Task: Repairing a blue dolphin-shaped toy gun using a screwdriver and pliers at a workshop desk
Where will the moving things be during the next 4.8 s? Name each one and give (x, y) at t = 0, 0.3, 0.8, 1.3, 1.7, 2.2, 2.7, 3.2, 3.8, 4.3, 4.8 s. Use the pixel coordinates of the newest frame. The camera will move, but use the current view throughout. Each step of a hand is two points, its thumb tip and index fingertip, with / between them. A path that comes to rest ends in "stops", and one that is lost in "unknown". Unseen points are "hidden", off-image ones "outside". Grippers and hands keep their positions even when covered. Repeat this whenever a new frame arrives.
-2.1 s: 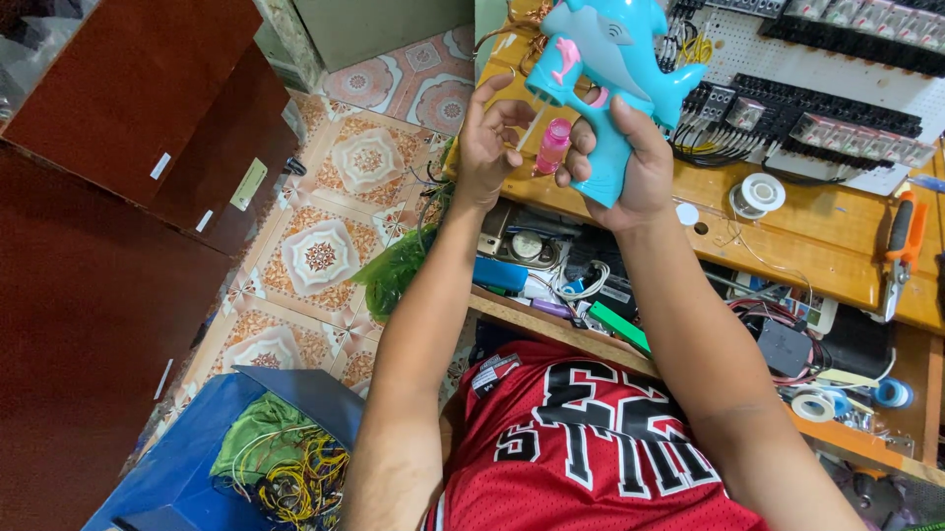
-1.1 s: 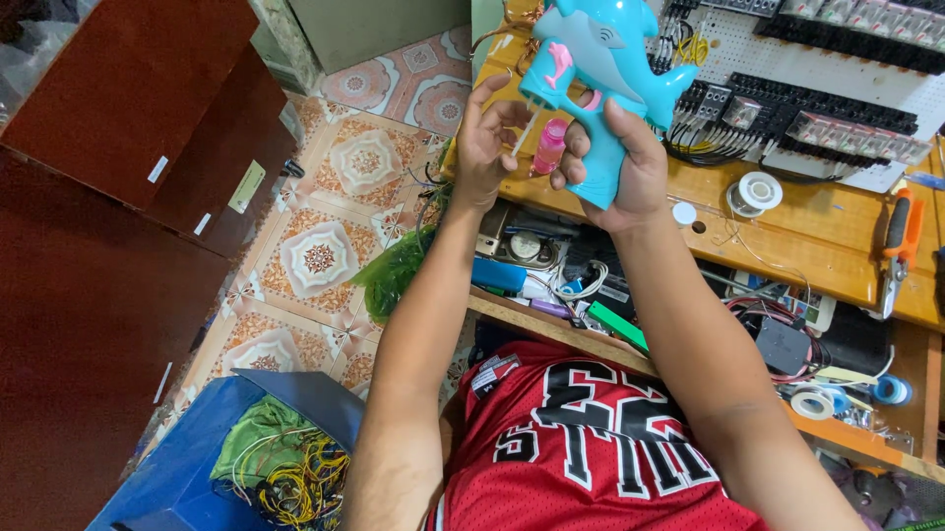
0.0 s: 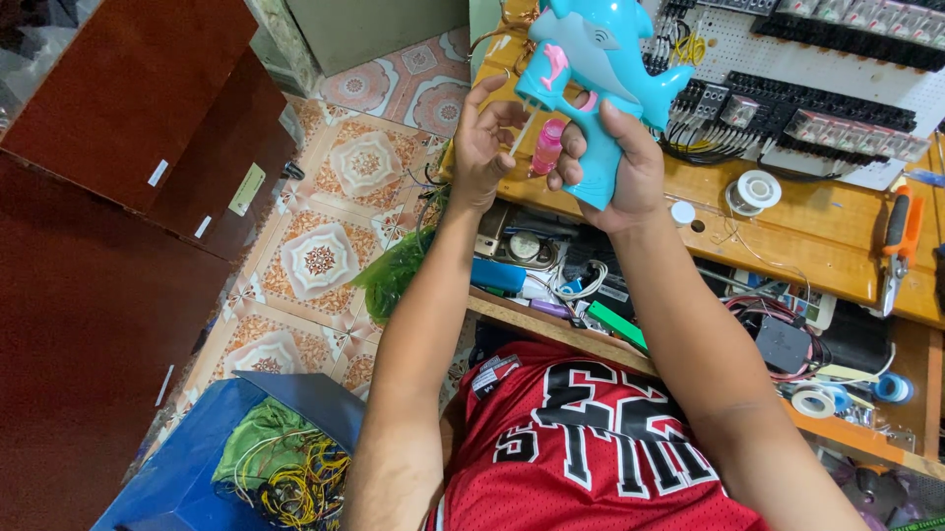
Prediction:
blue dolphin toy gun: (602, 71) (604, 70) (605, 69) (598, 65) (602, 64) (597, 70) (701, 41) (643, 52) (494, 63) (300, 141) (287, 174)
left hand: (511, 160)/(501, 80) (510, 158)/(501, 81) (510, 159)/(501, 80) (512, 162)/(497, 76) (504, 163)/(501, 81) (500, 163)/(504, 84) (504, 150)/(506, 86) (502, 158)/(506, 84) (363, 106)/(377, 96) (249, 173)/(236, 149) (291, 210)/(225, 187)
right hand: (604, 106)/(571, 97) (607, 105)/(570, 91) (605, 106)/(571, 95) (600, 104)/(570, 95) (607, 103)/(581, 108) (638, 113)/(591, 122) (715, 114)/(606, 78) (677, 114)/(609, 126) (489, 119)/(495, 122) (344, 188)/(318, 112) (340, 225)/(308, 150)

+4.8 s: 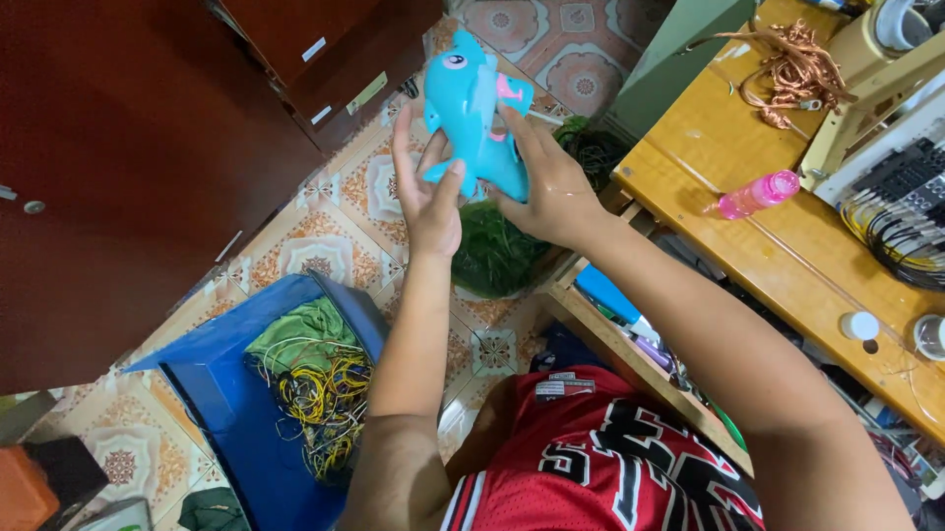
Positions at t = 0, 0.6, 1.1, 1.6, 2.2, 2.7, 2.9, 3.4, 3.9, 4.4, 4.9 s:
blue dolphin toy gun: (470, 121) (464, 124) (430, 133) (464, 122) (631, 114) (652, 127) (655, 129) (672, 127) (705, 134) (697, 119) (697, 119)
small white bottle cap: (861, 326) (861, 326) (861, 326) (861, 326) (859, 295) (785, 175) (771, 173) stops
left hand: (460, 161)/(403, 110) (462, 168)/(399, 120) (433, 172)/(380, 136) (465, 166)/(423, 122) (627, 142)/(586, 86) (648, 134)/(611, 85) (650, 138)/(623, 83) (670, 147)/(641, 91) (727, 186)/(723, 107) (766, 205)/(811, 103) (752, 206)/(795, 99)
right hand: (493, 192)/(504, 106) (504, 219)/(512, 137) (620, 213)/(651, 146) (878, 260)/(909, 227) (844, 314)/(854, 283) (775, 203)/(785, 167) (766, 200)/(771, 166) (770, 198)/(768, 172) (766, 195)/(772, 177) (759, 198)/(771, 179) (766, 193)/(777, 179)

